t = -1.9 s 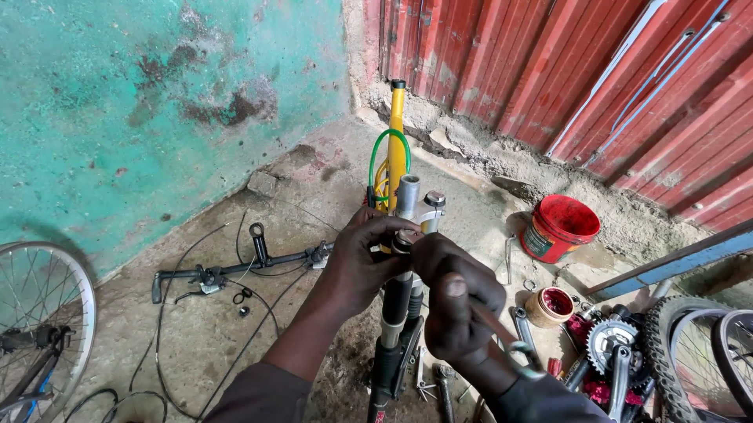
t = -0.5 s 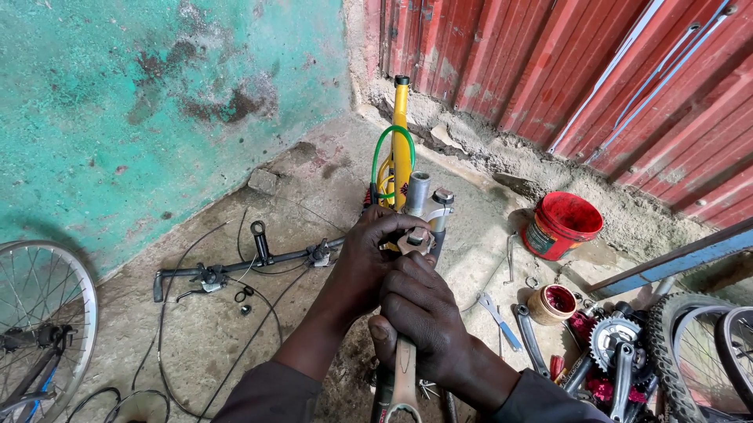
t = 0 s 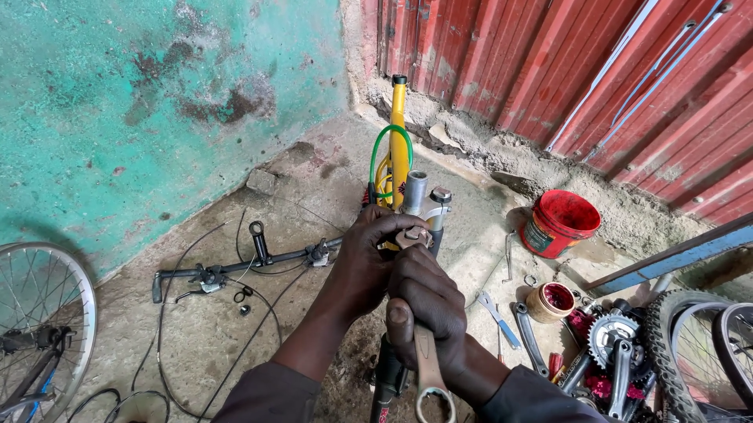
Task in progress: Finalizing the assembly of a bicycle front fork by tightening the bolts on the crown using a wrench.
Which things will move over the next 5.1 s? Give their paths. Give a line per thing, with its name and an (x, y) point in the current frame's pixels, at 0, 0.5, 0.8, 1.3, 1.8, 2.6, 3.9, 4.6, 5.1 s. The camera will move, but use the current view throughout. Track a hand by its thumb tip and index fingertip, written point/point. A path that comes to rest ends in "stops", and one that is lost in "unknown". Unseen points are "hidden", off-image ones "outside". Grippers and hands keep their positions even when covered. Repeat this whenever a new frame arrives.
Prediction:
silver combination wrench: (422, 329) (512, 232) (505, 186) (533, 194) (424, 195) (434, 218) (433, 220) (470, 240) (505, 244)
yellow bicycle frame with suspension fork: (404, 253) (403, 252) (398, 249) (400, 244) (374, 244) (375, 260) (375, 261) (399, 262) (444, 264)
left hand: (420, 257)/(425, 231) (424, 256)/(418, 222) (421, 252)/(416, 224) (400, 236)/(405, 229) (363, 211)/(354, 214) (298, 202)/(333, 201) (324, 227)/(331, 212) (382, 240)/(377, 214) (437, 239)/(429, 221)
right hand: (392, 297)/(393, 312) (547, 203)/(519, 235) (516, 168)/(507, 163) (511, 179)/(498, 180) (415, 188)/(408, 191) (406, 225)/(410, 235) (401, 229)/(409, 234) (437, 226)/(434, 235) (476, 238)/(472, 232)

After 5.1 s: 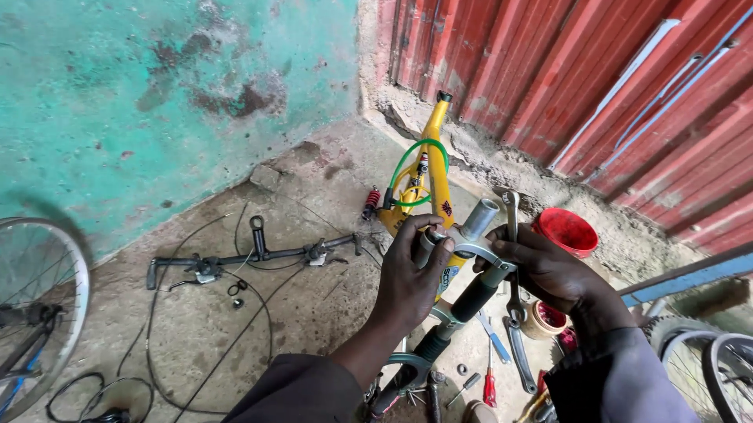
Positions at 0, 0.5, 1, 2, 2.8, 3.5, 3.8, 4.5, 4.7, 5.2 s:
silver combination wrench: (513, 253) (522, 258) (494, 248) (515, 230) (487, 223) (485, 220) (467, 219) (556, 215) (553, 253) (560, 287)
yellow bicycle frame with suspension fork: (453, 268) (466, 272) (399, 258) (403, 255) (406, 261) (410, 260) (409, 261) (405, 262) stops
left hand: (449, 243)/(442, 224) (454, 244)/(448, 231) (388, 215)/(376, 217) (464, 288)/(433, 259) (451, 244)/(470, 275) (452, 236)/(473, 268) (450, 236)/(470, 270) (446, 236)/(465, 271) (449, 231)/(473, 262) (446, 230)/(465, 256)
right hand: (485, 245)/(482, 239) (503, 249)/(495, 246) (467, 255)/(461, 237) (514, 207)/(487, 218) (505, 204)/(495, 198) (499, 199)/(488, 192) (472, 192)/(461, 190) (601, 186)/(575, 213) (591, 223)/(569, 248) (558, 269)/(539, 266)

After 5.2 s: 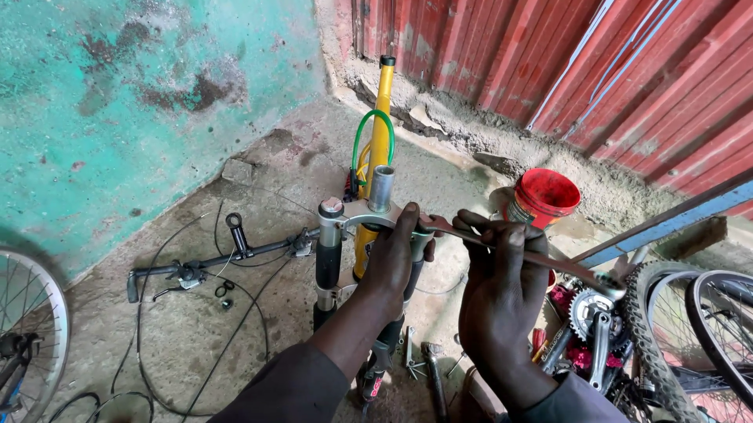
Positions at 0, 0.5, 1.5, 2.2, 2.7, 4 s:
silver combination wrench: (520, 253) (544, 231) (550, 221) (550, 202) (513, 277) (494, 211)
left hand: (409, 207)/(432, 231) (407, 211)/(429, 235) (377, 203)/(422, 229) (404, 209)/(426, 234) stops
right hand: (516, 235)/(498, 234) (562, 211)/(558, 208) (538, 216)/(524, 207) (492, 208)/(474, 202) (473, 255)/(459, 247) (467, 202)/(456, 211)

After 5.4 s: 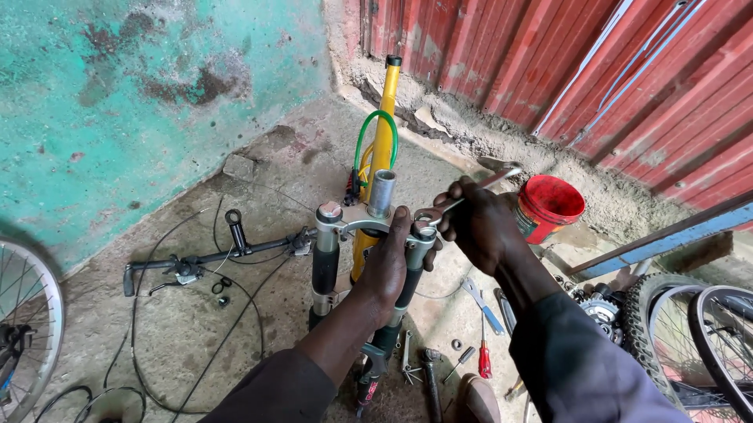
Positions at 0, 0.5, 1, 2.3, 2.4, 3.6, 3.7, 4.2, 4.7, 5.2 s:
silver combination wrench: (468, 195) (514, 171) (508, 193) (439, 218) (439, 220) (421, 213) (424, 211) (438, 230) (374, 238) (397, 245)
yellow bicycle frame with suspension fork: (367, 247) (370, 245) (369, 245) (367, 234) (365, 236) (351, 231) (355, 232) (366, 242) (330, 228) (311, 221)
left hand: (401, 206)/(439, 230) (412, 225)/(436, 252) (357, 222)/(334, 206) (367, 235)/(349, 228) (366, 230)/(345, 228) (353, 215)/(338, 190) (361, 215)/(346, 188) (356, 218)/(346, 179) (308, 201)/(290, 152) (318, 231)/(264, 181)
right hand: (466, 180)/(459, 194) (500, 158)/(484, 182) (498, 173)/(473, 193) (423, 199)/(411, 212) (419, 198)/(417, 220) (396, 207)/(401, 222) (401, 209)/(407, 222) (406, 245)/(404, 235) (338, 249)/(333, 233) (379, 224)/(359, 231)

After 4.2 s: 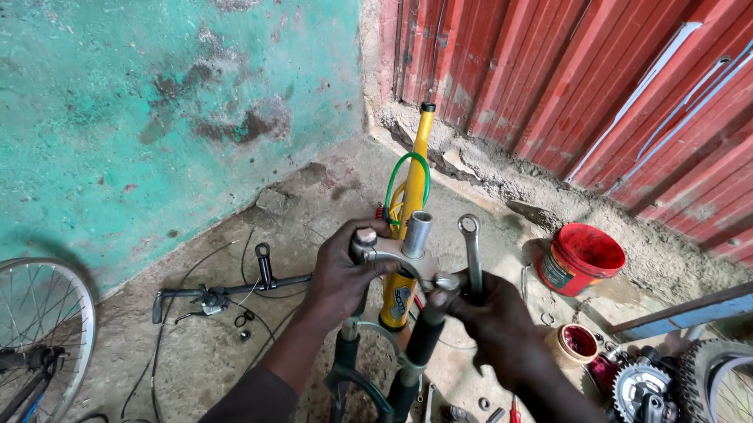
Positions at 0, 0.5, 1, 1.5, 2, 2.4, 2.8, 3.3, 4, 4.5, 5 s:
silver combination wrench: (475, 280) (410, 287) (433, 295) (423, 291) (434, 282) (423, 261) (438, 246) (528, 224) (502, 234) (440, 296) (497, 256)
yellow bicycle frame with suspension fork: (400, 288) (366, 275) (346, 263) (345, 252) (345, 254) (358, 253) (388, 255) (394, 259) (394, 259) (412, 275) (416, 268)
left hand: (391, 263)/(382, 224) (348, 250)/(329, 196) (353, 274)/(302, 222) (340, 259)/(313, 208) (338, 264)/(313, 211) (361, 266)/(327, 210) (398, 292)/(362, 217) (408, 284)/(393, 225) (417, 285)/(380, 218) (391, 249)/(391, 226) (403, 264)/(397, 241)
right hand: (441, 294)/(439, 281) (374, 297)/(369, 280) (415, 272)/(394, 278) (411, 275)/(389, 279) (431, 259)/(403, 267) (404, 247)/(392, 251) (419, 229)/(412, 234) (552, 194)/(536, 240) (516, 208)/(501, 244) (400, 306)/(427, 279) (466, 266)/(461, 261)

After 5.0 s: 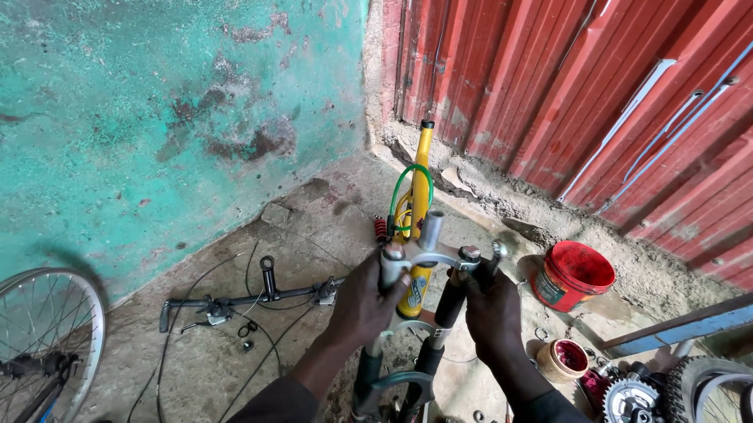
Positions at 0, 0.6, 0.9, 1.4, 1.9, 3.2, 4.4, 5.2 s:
silver combination wrench: (491, 270) (491, 269) (507, 278) (493, 284) (450, 241) (398, 259) (393, 320) (391, 320)
yellow bicycle frame with suspension fork: (416, 280) (395, 291) (398, 295) (404, 295) (406, 290) stops
left hand: (404, 276)/(399, 255) (369, 255)/(379, 260) (369, 248)/(383, 250) (387, 256)/(391, 252) (400, 271)/(392, 256) (394, 277)/(392, 259) (370, 348)/(363, 332) (369, 345)/(365, 325)
right hand: (462, 279)/(458, 274) (477, 263)/(466, 262) (499, 250)/(504, 260) (472, 335)/(466, 311) (439, 299)/(456, 257) (424, 315)/(411, 269) (409, 311)/(387, 310) (403, 309)/(378, 308)

